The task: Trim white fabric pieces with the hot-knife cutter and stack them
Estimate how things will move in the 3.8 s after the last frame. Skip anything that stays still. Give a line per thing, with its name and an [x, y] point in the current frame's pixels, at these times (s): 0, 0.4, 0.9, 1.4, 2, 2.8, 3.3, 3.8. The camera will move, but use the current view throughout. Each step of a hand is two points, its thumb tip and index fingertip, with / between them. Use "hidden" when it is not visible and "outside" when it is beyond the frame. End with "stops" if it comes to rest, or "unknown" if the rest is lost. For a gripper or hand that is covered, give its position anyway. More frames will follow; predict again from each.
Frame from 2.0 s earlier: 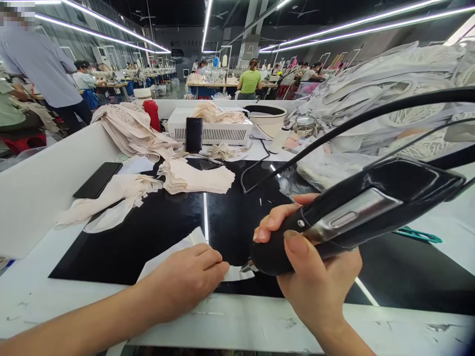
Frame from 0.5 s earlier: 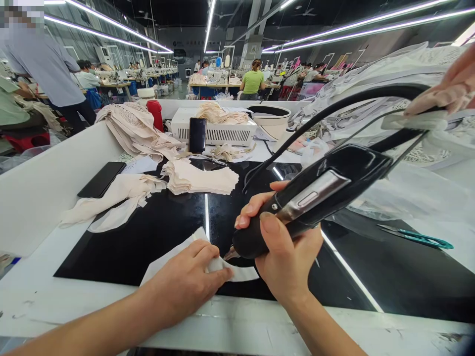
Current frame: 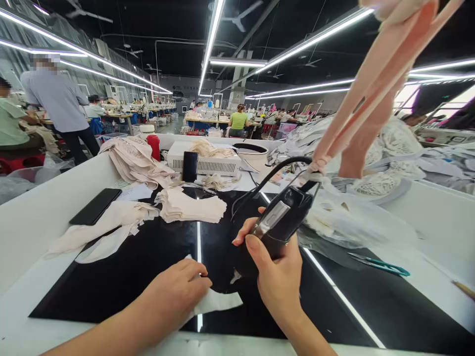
black hot-knife cutter: [275, 225] [287, 210] stops
white fabric piece: [197, 295] [189, 302] [192, 271] [193, 200] [193, 206] stops
left hand: [198, 286]/[211, 290] [199, 263]/[201, 276] [196, 215]/[194, 208] [180, 183]/[182, 179] [180, 194]/[176, 192] [124, 208]/[122, 214] [132, 206]/[126, 208] [125, 213]/[128, 211]
right hand: [242, 227]/[257, 218] [257, 290]/[256, 286] [190, 248]/[199, 248] [216, 194]/[219, 196] [211, 196]/[215, 193] [197, 232]/[189, 226] [189, 234]/[185, 234] [167, 253]/[163, 255]

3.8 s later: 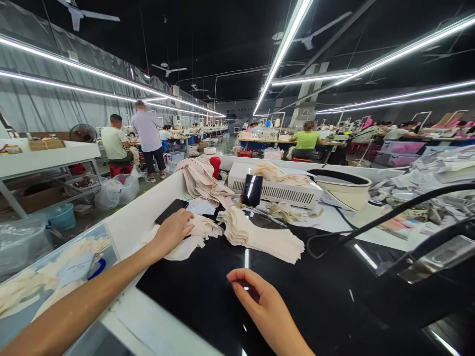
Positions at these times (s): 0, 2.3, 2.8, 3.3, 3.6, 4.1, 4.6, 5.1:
black hot-knife cutter: [427, 282] [427, 282] [427, 282] [427, 282] [427, 282] [427, 282] [427, 282] [459, 291]
white fabric piece: [187, 229] [235, 312] [237, 331] [256, 346] [244, 302] [242, 300] [245, 304] [249, 313]
left hand: [190, 226]/[192, 224] [242, 272]/[233, 281] [260, 287]/[240, 298] [257, 329]/[243, 327] [223, 269]/[228, 276] [251, 320]/[259, 315] [266, 343]/[277, 335] outside

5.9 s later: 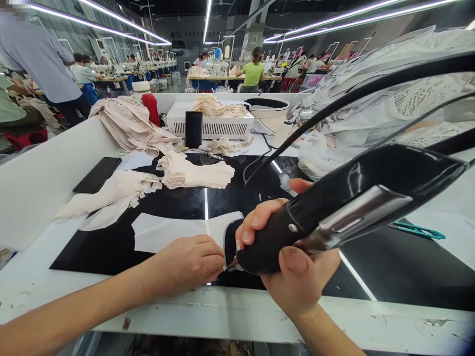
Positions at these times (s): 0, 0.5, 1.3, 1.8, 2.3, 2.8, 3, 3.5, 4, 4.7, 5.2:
black hot-knife cutter: [349, 208] [338, 209] [325, 209] [319, 210] [320, 210] [321, 209] stops
left hand: [225, 265]/[220, 272] [226, 264]/[226, 268] [219, 268]/[230, 270] [218, 267]/[227, 268] [216, 262]/[224, 266] [214, 264]/[222, 266] [213, 262]/[221, 265] [212, 263]/[221, 264] [213, 264]/[221, 264] [213, 259]/[220, 261] [211, 259]/[218, 262]
right hand: [282, 242]/[295, 177] [277, 251]/[293, 186] [276, 242]/[292, 185] [276, 238]/[291, 186] [276, 239]/[292, 187] [277, 235]/[292, 186] [276, 235]/[292, 186] [275, 233]/[290, 183] [271, 232]/[288, 190] [270, 237]/[292, 183] [271, 233]/[291, 185]

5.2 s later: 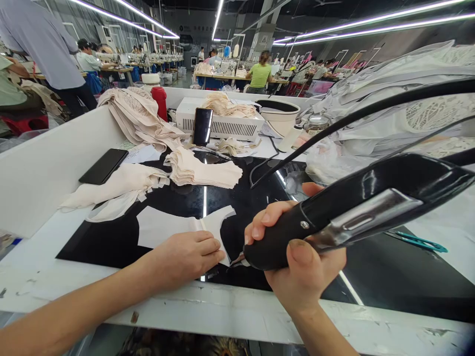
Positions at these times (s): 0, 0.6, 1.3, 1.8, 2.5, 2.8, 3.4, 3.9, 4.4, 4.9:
black hot-knife cutter: [355, 211] [351, 210] [343, 208] [363, 220] [350, 182] [348, 182] [354, 181] [345, 182] [349, 189] [359, 191]
white fabric piece: [190, 227] [190, 229] [190, 228] [193, 233] [186, 246] [183, 245] [181, 245] [181, 245] [184, 246] [190, 248]
left hand: [214, 255]/[221, 258] [218, 257]/[220, 262] [215, 256]/[220, 259] [204, 253]/[220, 261] [242, 245]/[247, 249] [238, 248]/[242, 241] [234, 248]/[241, 238] [236, 248]/[244, 239] [234, 247]/[240, 240] [219, 238]/[226, 245]
right hand: [288, 233]/[308, 188] [290, 227]/[304, 199] [282, 224]/[301, 189] [292, 245]/[314, 190] [305, 187]/[318, 185] [297, 189]/[313, 188] [312, 188]/[320, 185] [308, 186]/[315, 188] [303, 194]/[316, 189] [307, 198]/[320, 189]

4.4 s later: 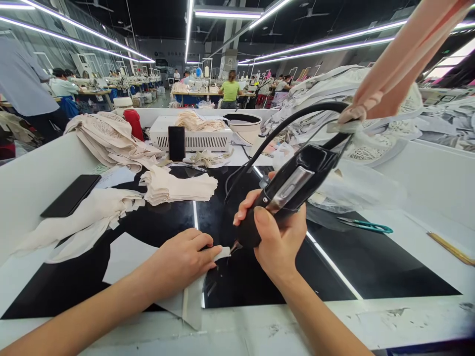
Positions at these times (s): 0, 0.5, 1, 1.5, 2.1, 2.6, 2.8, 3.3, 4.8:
black hot-knife cutter: [285, 193] [290, 195] [285, 185] [263, 187] [284, 189] [285, 194] [285, 195] [289, 205] [267, 195]
white fabric piece: [162, 269] [168, 270] [171, 271] [171, 271] [171, 271] [170, 271] [169, 272] [164, 263] [170, 257]
left hand: [213, 261]/[219, 252] [197, 254]/[206, 259] [197, 255]/[206, 259] [198, 255]/[207, 258] [199, 255]/[206, 258] [200, 255]/[208, 257] [198, 254]/[206, 257] [178, 262]/[200, 259] [221, 317]/[214, 267]
right hand: [251, 202]/[265, 195] [253, 206]/[266, 195] [252, 196]/[266, 185] [236, 194]/[249, 190] [249, 200]/[261, 186] [248, 203]/[261, 188] [251, 206]/[263, 188] [247, 215]/[264, 208] [229, 207]/[246, 199]

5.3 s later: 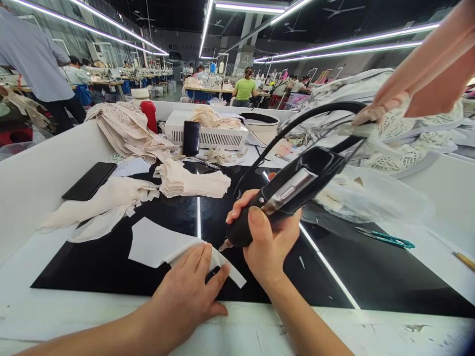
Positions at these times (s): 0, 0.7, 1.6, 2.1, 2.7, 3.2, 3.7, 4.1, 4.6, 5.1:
black hot-knife cutter: [284, 194] [296, 206] [282, 193] [271, 192] [319, 197] [357, 223] [347, 225] [349, 224] [349, 222] [319, 205]
white fabric piece: [180, 248] [183, 250] [184, 248] [184, 248] [197, 254] [206, 262] [201, 254] [203, 255] stops
left hand: [225, 313]/[224, 265] [218, 314]/[219, 271] [219, 312]/[221, 270] [219, 315]/[223, 269] [180, 265]/[194, 270] [198, 277]/[206, 293] [227, 282]/[229, 287] [228, 278]/[232, 277] [222, 280]/[230, 276] [222, 278]/[232, 275]
right hand: [244, 202]/[263, 195] [246, 215]/[268, 205] [243, 200]/[259, 195] [232, 199]/[252, 192] [265, 212]/[275, 197] [297, 234]/[307, 201] [289, 238]/[297, 223] [289, 239]/[301, 204] [290, 236]/[301, 202] [270, 216]/[286, 191]

